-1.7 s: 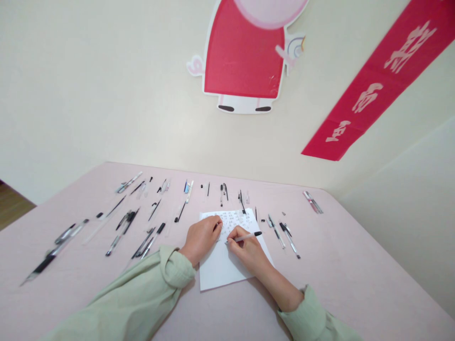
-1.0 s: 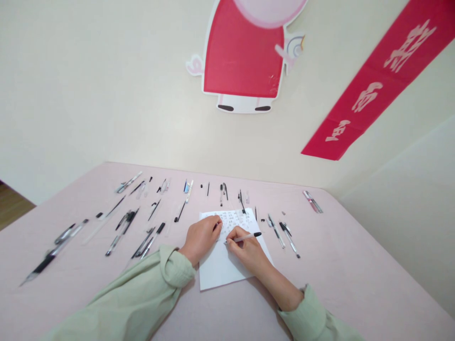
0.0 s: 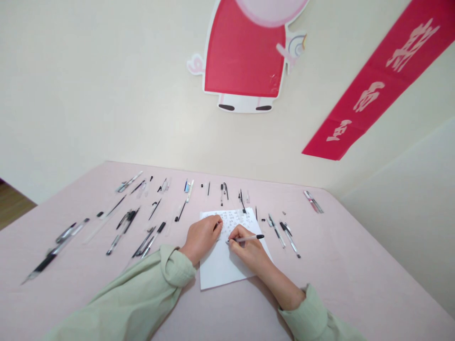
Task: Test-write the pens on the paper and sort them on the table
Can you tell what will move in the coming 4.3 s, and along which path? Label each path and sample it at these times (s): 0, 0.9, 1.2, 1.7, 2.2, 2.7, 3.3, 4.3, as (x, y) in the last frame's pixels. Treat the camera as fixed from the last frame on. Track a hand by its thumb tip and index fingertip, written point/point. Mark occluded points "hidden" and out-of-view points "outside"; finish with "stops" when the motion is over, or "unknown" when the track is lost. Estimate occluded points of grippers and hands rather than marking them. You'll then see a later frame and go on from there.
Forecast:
clear pen with black end: (247, 239) (248, 237) (248, 236) (247, 237) (247, 238) (247, 237) (256, 228) (249, 227)
left hand: (221, 224)/(221, 229) (220, 224)/(221, 228) (220, 224)/(221, 228) (221, 224)/(221, 228) (220, 224)/(222, 228) (221, 224)/(221, 228) (219, 226)/(225, 218) (226, 232)/(231, 223)
right hand: (232, 243)/(232, 243) (234, 239)/(234, 241) (234, 240)/(234, 241) (233, 242)/(233, 243) (233, 241)/(233, 243) (234, 241)/(235, 243) (239, 227)/(241, 233) (245, 220)/(243, 220)

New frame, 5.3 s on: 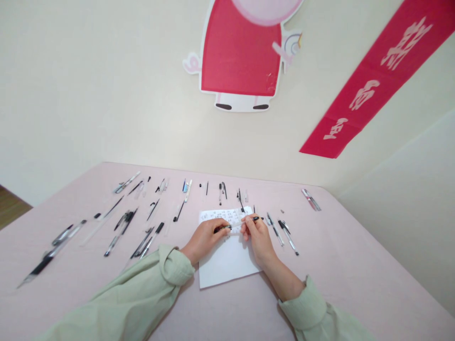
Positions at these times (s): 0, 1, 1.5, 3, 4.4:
clear pen with black end: (240, 224) (221, 217) (229, 210) (312, 198) (306, 197)
black pen cap: (221, 228) (213, 204) (217, 201) (306, 191) (302, 189)
thin black ink refill: (240, 198) (240, 198) (240, 198) (240, 198) (225, 226)
left hand: (229, 230)/(230, 234) (222, 213)/(222, 211) (224, 213)/(225, 214) (229, 219)/(229, 226) (221, 209)/(220, 215)
right hand: (247, 216)/(244, 222) (231, 233)/(229, 233) (242, 224)/(241, 226) (302, 207)/(298, 207) (221, 218)/(223, 221)

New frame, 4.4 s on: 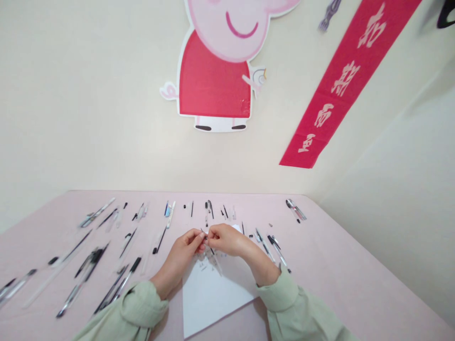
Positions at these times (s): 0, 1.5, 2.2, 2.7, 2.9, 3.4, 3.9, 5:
thin black ink refill: (213, 252) (205, 250) (205, 251) (204, 252) (204, 252) (204, 252) (206, 252) (203, 239)
left hand: (207, 234)/(206, 240) (208, 234)/(206, 239) (209, 236)/(209, 240) (211, 235)/(210, 241) (210, 235)/(209, 241) (209, 235)/(209, 242) (209, 237)/(209, 240) (202, 230)/(202, 229)
right hand: (208, 243)/(211, 246) (227, 218)/(225, 218) (211, 219)/(210, 218) (208, 223)/(208, 225) (206, 228)/(207, 230) (205, 230)/(207, 233) (234, 214)/(232, 215) (207, 234)/(209, 241)

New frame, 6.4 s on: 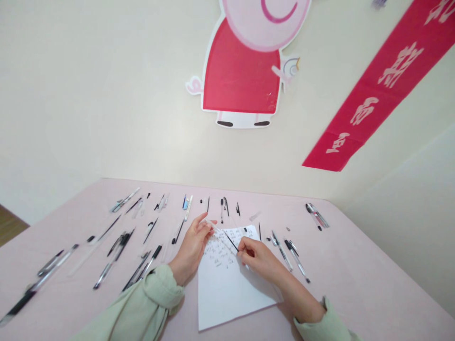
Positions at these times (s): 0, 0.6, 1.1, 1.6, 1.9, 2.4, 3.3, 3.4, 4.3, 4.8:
thin black ink refill: (232, 243) (231, 244) (232, 240) (230, 239) (232, 233) (231, 233) (234, 237) (234, 242) (236, 253) (231, 252)
clear pen barrel: (255, 216) (255, 216) (255, 216) (255, 216) (255, 216) (255, 216) (255, 216) (255, 216) (255, 215) (233, 242)
left hand: (212, 223)/(208, 214) (216, 224)/(213, 221) (226, 234)/(225, 232) (226, 233)/(224, 236) (220, 229)/(218, 231) (218, 228)/(217, 224) (227, 242)/(222, 240) (226, 247)/(224, 244) (225, 256)/(227, 253) (229, 241)/(228, 245)
right hand: (244, 256)/(243, 257) (242, 255)/(241, 259) (239, 247)/(238, 250) (237, 242)/(236, 247) (238, 243)/(238, 238) (238, 244)/(235, 241) (261, 231)/(254, 229) (264, 230)/(257, 228) (257, 216)/(254, 215) (235, 246)/(235, 246)

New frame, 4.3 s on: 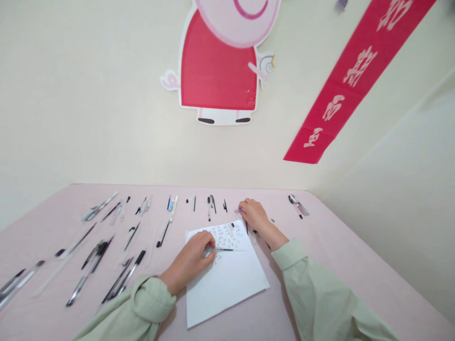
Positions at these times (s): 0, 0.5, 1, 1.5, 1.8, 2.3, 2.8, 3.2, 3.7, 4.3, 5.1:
clear pen barrel: (241, 210) (219, 238) (215, 248) (207, 251) (208, 250) (208, 249) (209, 247) (211, 243) stops
short black pen tip piece: (224, 207) (224, 207) (224, 207) (224, 207) (224, 207) (224, 205) (224, 204) (225, 238) (220, 242) (222, 236) (219, 241)
left hand: (212, 253)/(214, 250) (215, 238)/(215, 242) (216, 241)/(210, 253) (205, 235)/(207, 253) (208, 236)/(209, 254) (211, 236)/(209, 252) (210, 236)/(210, 251) (213, 237)/(211, 245) (220, 241)/(216, 247) (216, 237)/(214, 243) (219, 242)/(216, 243)
right hand: (243, 211)/(240, 210) (221, 242)/(222, 242) (214, 260)/(211, 247) (239, 231)/(236, 231) (241, 213)/(237, 212) (228, 208)/(223, 207) (225, 207)/(223, 202) (227, 245)/(223, 236) (223, 243)/(217, 241) (225, 238)/(226, 237) (223, 246)/(222, 244)

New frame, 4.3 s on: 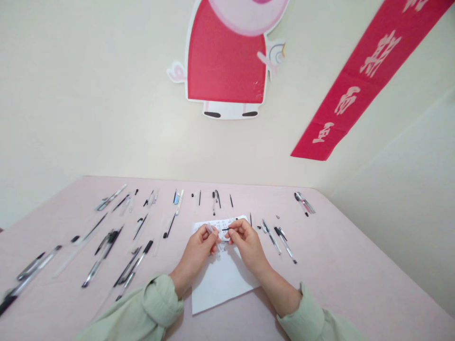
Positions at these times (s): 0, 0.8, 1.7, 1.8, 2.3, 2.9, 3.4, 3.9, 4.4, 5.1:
thin black ink refill: hidden hidden hidden hidden hidden (223, 240) (224, 240) (224, 240) (225, 240) (234, 237)
left hand: (221, 230)/(218, 236) (224, 235)/(220, 236) (223, 236)/(222, 236) (224, 236)/(222, 237) (220, 231)/(220, 232) (216, 231)/(214, 227) (219, 230)/(218, 228) stops
right hand: (229, 231)/(231, 230) (227, 239)/(226, 237) (227, 238)/(226, 238) (227, 238)/(225, 238) (229, 236)/(229, 235) (231, 236)/(230, 235) (231, 237)/(228, 232) (229, 238)/(224, 225) (230, 240)/(223, 237) (232, 239)/(230, 239)

